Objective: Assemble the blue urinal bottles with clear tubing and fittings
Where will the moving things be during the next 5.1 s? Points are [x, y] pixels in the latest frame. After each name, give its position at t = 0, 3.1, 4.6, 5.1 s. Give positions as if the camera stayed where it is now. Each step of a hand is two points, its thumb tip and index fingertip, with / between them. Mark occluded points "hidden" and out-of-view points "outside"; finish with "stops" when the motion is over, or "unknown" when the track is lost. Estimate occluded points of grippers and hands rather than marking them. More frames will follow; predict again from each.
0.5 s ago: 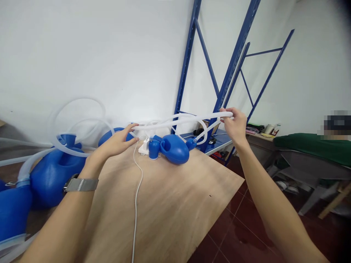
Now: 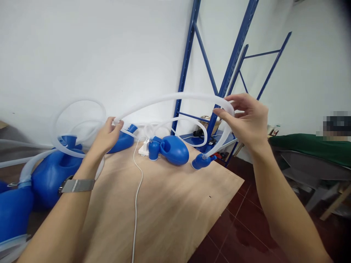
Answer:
blue funnel cup with handle: [201, 161] hidden hidden [105, 222]
blue urinal bottle: [122, 140] [122, 140] [125, 163] [129, 162]
right hand: [214, 110]/[221, 102] [121, 145]/[119, 136] [131, 152]/[119, 152] [114, 224]/[86, 199]

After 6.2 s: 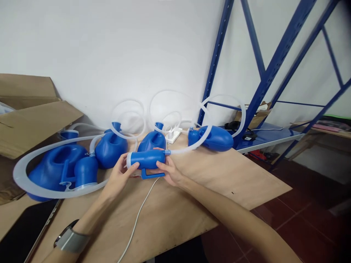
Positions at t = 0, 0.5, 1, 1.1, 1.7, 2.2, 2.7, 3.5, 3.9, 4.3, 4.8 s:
clear corrugated tube: [178, 91] [179, 96] [187, 98] [186, 97] [178, 95] [178, 96] [179, 90] [177, 94] [176, 87] [164, 91] [223, 130]
blue funnel cup with handle: [148, 159] [155, 161] [161, 159] [157, 159] [157, 169] [160, 161] [148, 171] [144, 169] [146, 169] [143, 169] [150, 172]
clear lid with tab: [129, 160] [126, 169] [124, 172] [125, 173] [117, 198] stops
white plastic ring: [131, 160] [141, 161] [148, 157] [144, 158] [138, 172] [134, 168] [131, 180] [132, 190] stops
left hand: [140, 163]/[135, 154] [142, 169]/[126, 167] [132, 172]/[125, 159] [134, 170]/[126, 155] [142, 179]/[136, 185] [138, 172]/[127, 179] [144, 178]/[140, 161] [144, 177]/[139, 162] [147, 177]/[139, 165] [144, 173]/[136, 164] [135, 183]/[146, 174]
right hand: [156, 160]/[156, 150] [159, 157]/[161, 154] [166, 151]/[167, 149] [163, 153]/[164, 151] [162, 161]/[158, 157] [165, 155]/[161, 153] [160, 160]/[153, 155] [163, 152]/[164, 150] [163, 151]/[165, 147] [166, 148]/[166, 144] [173, 141]/[174, 150]

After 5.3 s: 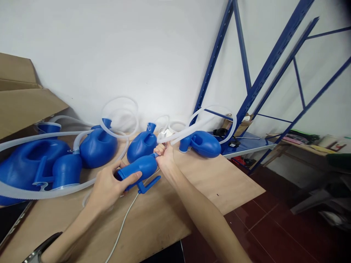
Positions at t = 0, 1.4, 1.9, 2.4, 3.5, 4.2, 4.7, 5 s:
clear corrugated tube: [189, 129] [223, 197] [217, 203] stops
blue funnel cup with handle: [139, 170] [120, 161] [128, 171] [131, 170] [121, 169] stops
blue urinal bottle: [142, 146] [142, 146] [142, 146] [138, 149] [183, 165] stops
left hand: [142, 170]/[129, 176] [118, 153]/[111, 157] [124, 164]/[116, 163] [136, 192]/[137, 165] [157, 147]/[162, 138] [165, 137]/[164, 140] [153, 126]/[156, 131] [149, 121]/[150, 126]
right hand: [167, 138]/[167, 146] [190, 208]/[183, 186] [172, 135]/[165, 138] [136, 136]/[138, 134] [182, 156]/[177, 148] [180, 156]/[179, 151] stops

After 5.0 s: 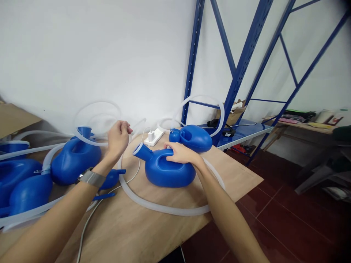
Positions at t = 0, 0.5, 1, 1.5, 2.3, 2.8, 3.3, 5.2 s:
white plastic ring: [138, 148] [140, 148] [137, 153] [135, 154] [107, 153] hidden hidden outside
left hand: [125, 124]/[128, 129] [143, 150]/[137, 155] [144, 155]/[128, 161] [143, 157]/[131, 164] [117, 160]/[96, 167] unknown
right hand: [167, 158]/[165, 153] [167, 159]/[164, 154] [168, 162]/[166, 157] [168, 163]/[164, 157] [168, 163]/[168, 161] [161, 163]/[160, 155] [89, 204]/[99, 196] [107, 198]/[112, 186]

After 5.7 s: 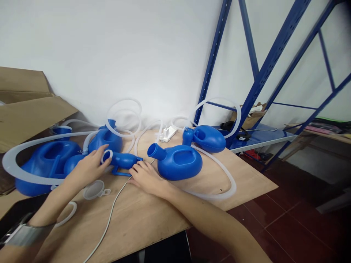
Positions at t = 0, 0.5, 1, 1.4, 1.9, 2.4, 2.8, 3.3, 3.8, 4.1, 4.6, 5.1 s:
blue funnel cup with handle: [124, 161] [126, 158] [119, 156] [121, 164] [120, 171] [121, 174] [121, 173] [121, 174] [122, 175] [124, 173] [122, 175] [121, 171]
white plastic ring: [107, 156] [111, 155] [101, 153] [103, 156] [103, 168] [102, 168] [103, 170] [104, 170] [104, 173] [107, 171] [110, 174] [110, 170]
left hand: [111, 154]/[107, 146] [117, 151]/[115, 148] [109, 152]/[107, 142] [108, 148]/[115, 152] [100, 146]/[124, 154] [110, 149]/[116, 153] [106, 146]/[125, 153] [107, 148]/[125, 154] [99, 151]/[126, 149] [98, 150]/[119, 142] unknown
right hand: [126, 182]/[131, 174] [137, 163]/[136, 163] [135, 164]/[133, 164] [122, 194]/[128, 153] [123, 180]/[124, 160] [122, 179]/[121, 163] [122, 179]/[122, 162] [121, 180]/[122, 161] [118, 183]/[120, 163] [126, 171]/[127, 162] [125, 186]/[123, 167] [133, 179]/[121, 163]

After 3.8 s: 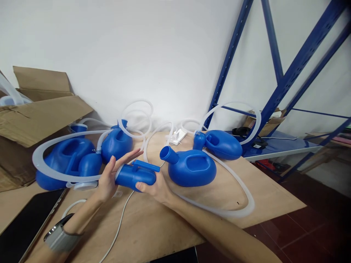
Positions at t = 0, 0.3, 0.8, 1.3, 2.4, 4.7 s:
white plastic ring: [118, 174] [120, 171] [122, 174] [122, 170] hidden [127, 163]
white plastic ring: [75, 208] [75, 208] hidden hidden [170, 152] [169, 148]
left hand: [115, 152]/[140, 151] [114, 150]/[133, 142] unknown
right hand: [132, 186]/[133, 165] [139, 173]/[139, 164] [136, 188]/[134, 168] [144, 182]/[133, 164] [200, 158]/[199, 151] [133, 185]/[132, 165]

